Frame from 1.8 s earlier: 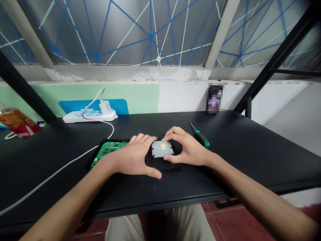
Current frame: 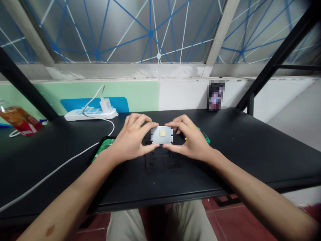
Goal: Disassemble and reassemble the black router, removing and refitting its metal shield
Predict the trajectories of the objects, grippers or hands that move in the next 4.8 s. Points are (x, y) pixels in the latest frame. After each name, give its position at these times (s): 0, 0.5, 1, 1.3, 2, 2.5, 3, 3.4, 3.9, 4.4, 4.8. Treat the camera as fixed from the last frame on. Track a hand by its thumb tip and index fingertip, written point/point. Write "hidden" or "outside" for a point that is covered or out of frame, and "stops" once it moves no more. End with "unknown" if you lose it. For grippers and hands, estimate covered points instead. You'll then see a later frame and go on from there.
silver metal shield with yellow pad: (162, 135) (161, 138) (163, 132) (165, 135) (161, 132) (161, 133) (162, 136) (160, 138) (161, 127) (162, 135) (158, 134)
left hand: (157, 143)/(157, 126) (160, 146)/(161, 132) (165, 144)/(162, 124) (169, 148)/(166, 127) (157, 141)/(155, 124) (155, 142)/(154, 126) (156, 146)/(155, 129) (160, 147)/(160, 130) (165, 142)/(160, 121) (164, 148)/(163, 127) (155, 142)/(155, 126)
right hand: (165, 146)/(165, 127) (161, 151)/(160, 130) (160, 155)/(159, 125) (160, 151)/(159, 132) (163, 143)/(162, 124) (165, 142)/(164, 124) (165, 146)/(164, 127) (162, 149)/(161, 128) (160, 153)/(160, 125) (159, 150)/(159, 132) (163, 145)/(163, 128)

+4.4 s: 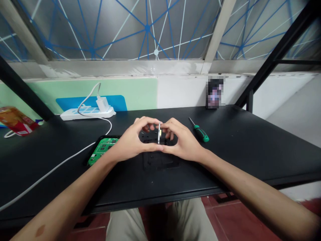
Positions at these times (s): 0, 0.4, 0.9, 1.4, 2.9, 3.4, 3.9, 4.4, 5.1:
silver metal shield with yellow pad: (160, 133) (156, 132) (158, 136) (160, 149) (161, 155) stops
black and yellow screwdriver: hidden hidden hidden (179, 126) (180, 130) (180, 108) (174, 113) (168, 117) (167, 117)
left hand: (162, 147)/(161, 125) (153, 141)/(153, 124) (154, 145)/(152, 132) (155, 158)/(154, 146) (150, 178)/(154, 144) (150, 177)/(157, 149) (152, 175)/(156, 146) (141, 130)/(144, 127) (154, 151)/(154, 142)
right hand: (157, 148)/(157, 130) (161, 143)/(160, 126) (164, 147)/(161, 130) (166, 159)/(163, 143) (172, 127)/(173, 121) (179, 101)/(190, 88) (175, 107)/(184, 98) (170, 112)/(178, 102) (169, 111)/(177, 101)

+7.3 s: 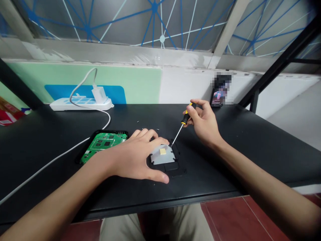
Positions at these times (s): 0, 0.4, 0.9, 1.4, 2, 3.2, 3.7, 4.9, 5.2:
black and yellow screwdriver: (186, 119) (185, 119) (186, 119) (190, 117) (190, 119) (191, 118) (190, 119) stops
right hand: (186, 106)/(191, 102) (186, 105)/(191, 102) (186, 105)/(191, 101) (192, 104)/(200, 97) (192, 108)/(202, 98) (194, 107)/(205, 98) (193, 108)/(202, 99) (195, 107)/(206, 101) (194, 107)/(205, 100)

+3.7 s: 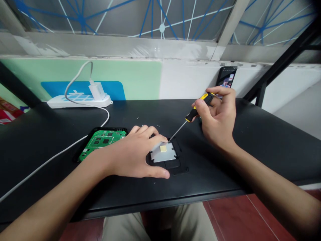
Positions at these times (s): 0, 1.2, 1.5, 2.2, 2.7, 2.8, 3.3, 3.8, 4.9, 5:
black and yellow screwdriver: (192, 114) (194, 116) (194, 116) (194, 115) (193, 116) (193, 115) (174, 114) (175, 115) (182, 115) (182, 113)
left hand: (168, 175)/(169, 145) (168, 176)/(170, 146) (170, 177)/(170, 146) (169, 176)/(170, 146) (169, 176)/(170, 146) (169, 176)/(170, 146) (157, 188)/(166, 140) stops
right hand: (195, 103)/(206, 92) (197, 101)/(210, 94) (196, 102)/(209, 93) (196, 100)/(211, 93) (196, 101)/(210, 93) (196, 102)/(210, 92) (180, 106)/(176, 83) (180, 111)/(181, 84) (190, 103)/(189, 83) (195, 101)/(190, 81)

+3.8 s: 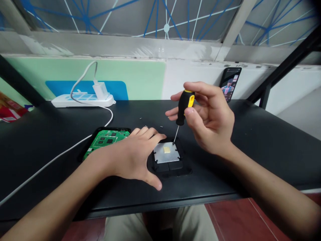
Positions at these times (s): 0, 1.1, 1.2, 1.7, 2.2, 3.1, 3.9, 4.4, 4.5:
black and yellow screwdriver: (181, 117) (188, 117) (188, 116) (188, 117) stops
right hand: (186, 113)/(189, 87) (197, 106)/(196, 86) (202, 104)/(197, 83) (198, 106)/(196, 83) (199, 106)/(197, 84) (185, 115)/(197, 87) (203, 108)/(198, 87) (200, 108)/(197, 84) (197, 109)/(196, 83)

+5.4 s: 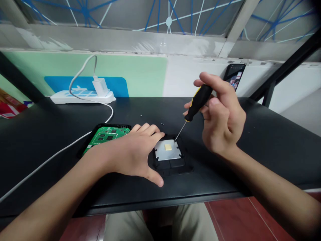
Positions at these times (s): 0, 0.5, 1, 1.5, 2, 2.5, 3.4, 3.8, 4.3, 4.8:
black and yellow screwdriver: (191, 113) (190, 114) (189, 113) (188, 114) (187, 115) (194, 107) (171, 113) (174, 112) (197, 110) (189, 118)
left hand: (163, 185)/(166, 139) (164, 185)/(166, 138) (163, 186)/(165, 138) (162, 184)/(165, 139) (161, 184)/(165, 140) (166, 177)/(166, 136) (145, 121)/(146, 119) (145, 123)/(147, 119) (169, 173)/(170, 139) (165, 182)/(169, 136)
right hand: (206, 102)/(204, 76) (203, 100)/(202, 80) (201, 101)/(202, 78) (194, 102)/(199, 81) (188, 104)/(193, 85) (202, 97)/(213, 74) (179, 109)/(188, 95) (183, 106)/(193, 91) (203, 93)/(202, 86) (192, 101)/(188, 95)

